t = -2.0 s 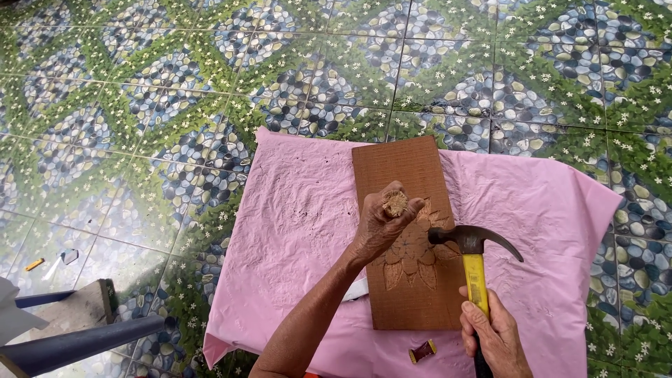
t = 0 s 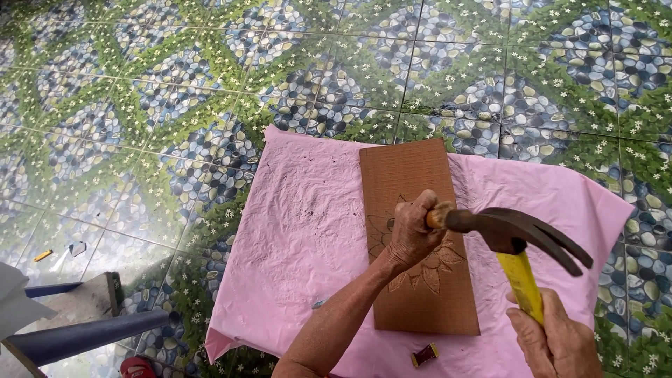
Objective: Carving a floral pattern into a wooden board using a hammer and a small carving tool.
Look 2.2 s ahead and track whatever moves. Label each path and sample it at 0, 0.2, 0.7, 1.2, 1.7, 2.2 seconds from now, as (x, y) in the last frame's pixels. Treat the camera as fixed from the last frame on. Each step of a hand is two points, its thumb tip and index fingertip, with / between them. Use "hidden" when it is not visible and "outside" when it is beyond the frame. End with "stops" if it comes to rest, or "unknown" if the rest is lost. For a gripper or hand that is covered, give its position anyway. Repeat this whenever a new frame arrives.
yellow-handled claw hammer: (517, 268) (555, 277) (493, 291) (480, 292) stops
wooden-handled carving chisel: (436, 218) (424, 215) (362, 201) (358, 209) (362, 212) (366, 213)
left hand: (435, 215)/(428, 218) (438, 205)/(420, 214) (389, 187)/(380, 203) (385, 194)/(374, 209) (386, 196)/(377, 211) (390, 196)/(381, 213)
right hand: (536, 307)/(540, 296) (538, 310)/(537, 298) (493, 331)/(481, 325) (478, 330)/(469, 324) stops

